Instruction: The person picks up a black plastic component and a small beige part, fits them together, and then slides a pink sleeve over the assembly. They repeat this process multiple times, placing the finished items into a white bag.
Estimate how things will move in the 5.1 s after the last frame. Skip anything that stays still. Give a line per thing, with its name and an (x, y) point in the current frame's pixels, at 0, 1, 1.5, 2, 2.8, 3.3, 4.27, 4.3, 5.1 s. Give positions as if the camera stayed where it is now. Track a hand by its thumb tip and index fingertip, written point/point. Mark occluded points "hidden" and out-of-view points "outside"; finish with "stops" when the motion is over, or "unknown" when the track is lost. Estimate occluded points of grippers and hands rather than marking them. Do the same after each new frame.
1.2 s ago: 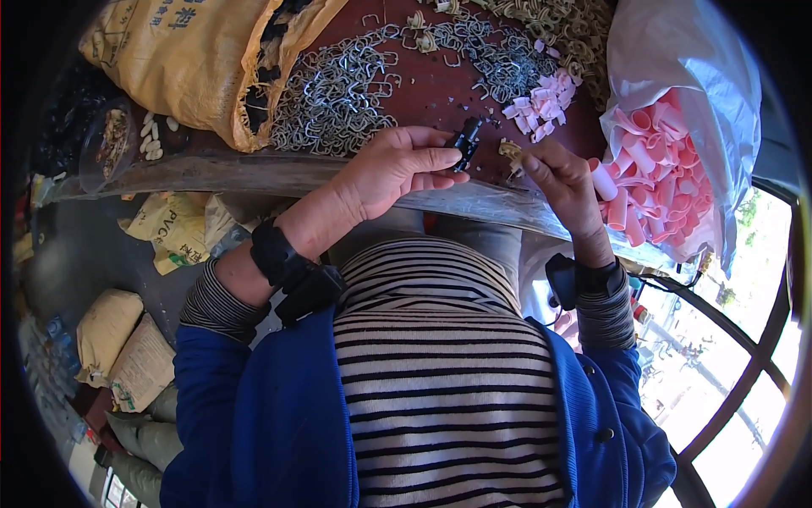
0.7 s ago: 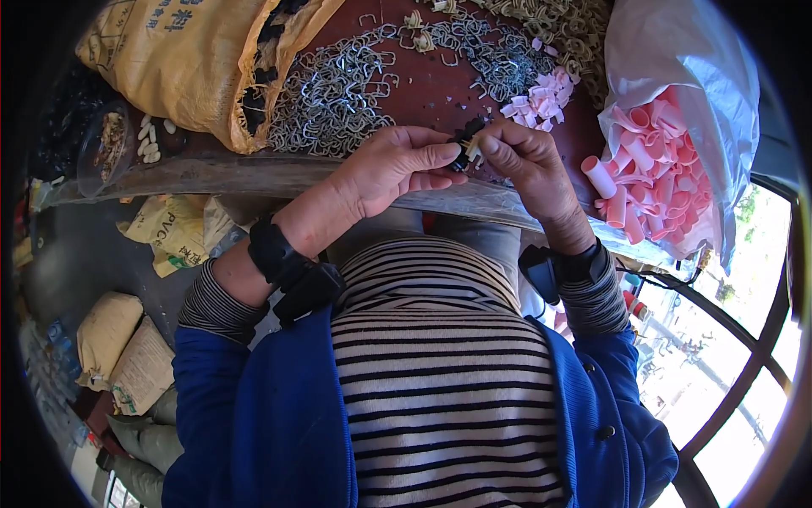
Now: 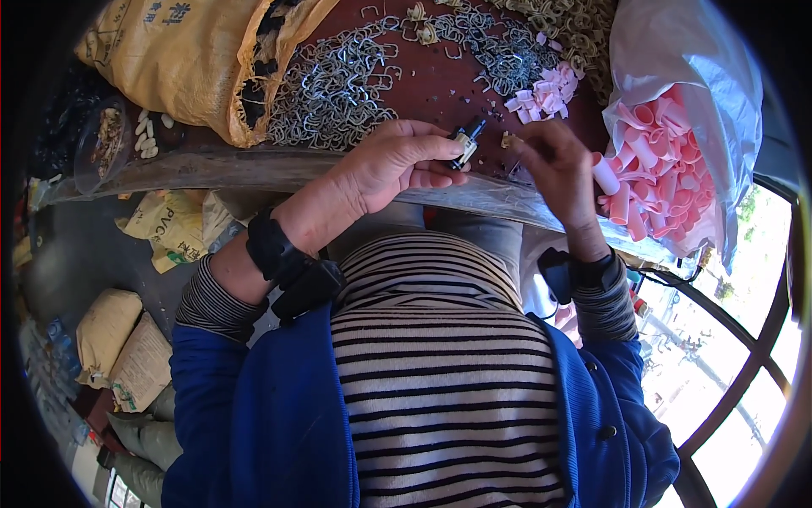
black plastic component: (467, 144) (464, 129) (464, 151) (475, 167) (465, 178) (482, 177) (474, 181) (475, 182) hidden
small pale pink plastic tab: hidden (469, 137) (460, 158) (470, 170) (473, 173) (475, 175) hidden hidden hidden
pink plastic sleeve: (604, 174) (604, 174) (604, 174) (555, 159) (499, 185) (513, 188) (480, 202) (480, 202) hidden
left hand: (455, 142)/(464, 148) (453, 135)/(465, 136) (457, 145)/(465, 158) (471, 164)/(466, 174) (468, 170)/(469, 172) (469, 167)/(472, 169) (461, 166)/(472, 159) (461, 167)/(473, 158) (465, 153)/(466, 150)
right hand: (514, 145)/(516, 139) (464, 154)/(475, 129) (527, 159)/(543, 146) (555, 172)/(565, 146) (493, 194)/(480, 161) (515, 177)/(486, 172) (453, 225)/(450, 142) (456, 217)/(453, 140) (567, 259)/(569, 249)

